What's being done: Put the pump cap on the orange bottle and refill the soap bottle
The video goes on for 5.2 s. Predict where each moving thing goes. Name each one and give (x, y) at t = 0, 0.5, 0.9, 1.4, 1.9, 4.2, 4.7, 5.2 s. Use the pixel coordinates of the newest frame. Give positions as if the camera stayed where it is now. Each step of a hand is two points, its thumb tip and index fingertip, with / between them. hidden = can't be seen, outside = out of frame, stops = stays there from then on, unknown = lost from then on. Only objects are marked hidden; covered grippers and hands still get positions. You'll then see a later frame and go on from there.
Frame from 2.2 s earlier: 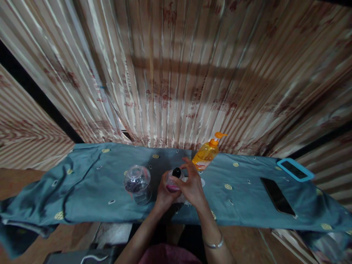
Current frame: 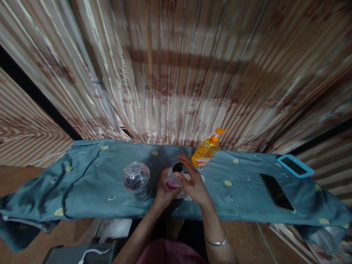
small black cap: (178, 168) (188, 179) (187, 188) (200, 190) (200, 190) hidden hidden hidden
large clear bottle with orange and silver label: (138, 181) (138, 181) (138, 181) (138, 181) (138, 181) (216, 208) (216, 206) (219, 208)
left hand: (180, 185)/(171, 170) (181, 186)/(170, 170) (181, 186)/(170, 170) (181, 188)/(165, 166) (180, 195)/(166, 171) (179, 183)/(175, 166) (185, 184)/(180, 170) (184, 183)/(179, 169)
right hand: (173, 172)/(174, 162) (183, 179)/(187, 175) (181, 189)/(185, 183) (196, 194)/(203, 184) (195, 203)/(203, 190) (238, 223)/(223, 217) (240, 222)/(230, 214) (249, 227)/(238, 216)

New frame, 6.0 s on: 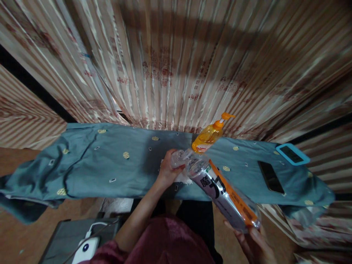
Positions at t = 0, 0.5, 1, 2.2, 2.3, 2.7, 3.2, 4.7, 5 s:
right hand: (245, 220)/(244, 204) (247, 222)/(246, 206) (253, 220)/(246, 203) (253, 222)/(248, 197) stops

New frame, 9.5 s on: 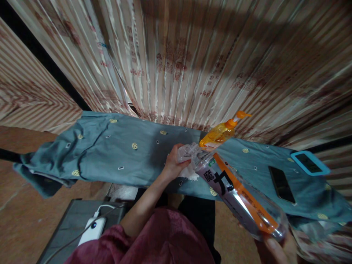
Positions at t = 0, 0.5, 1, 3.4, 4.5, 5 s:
left hand: (190, 162)/(184, 148) (190, 162)/(184, 148) (190, 162)/(184, 147) (190, 161)/(183, 147) (185, 155)/(181, 145) (184, 153)/(180, 145)

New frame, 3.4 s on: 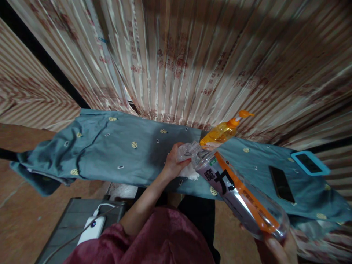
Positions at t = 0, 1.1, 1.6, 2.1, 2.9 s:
large clear bottle with orange and silver label: (241, 195) hidden hidden hidden (225, 188)
left hand: (190, 161)/(184, 146) (186, 154)/(182, 144) (185, 152)/(181, 144) (185, 151)/(183, 143) (185, 156)/(182, 143)

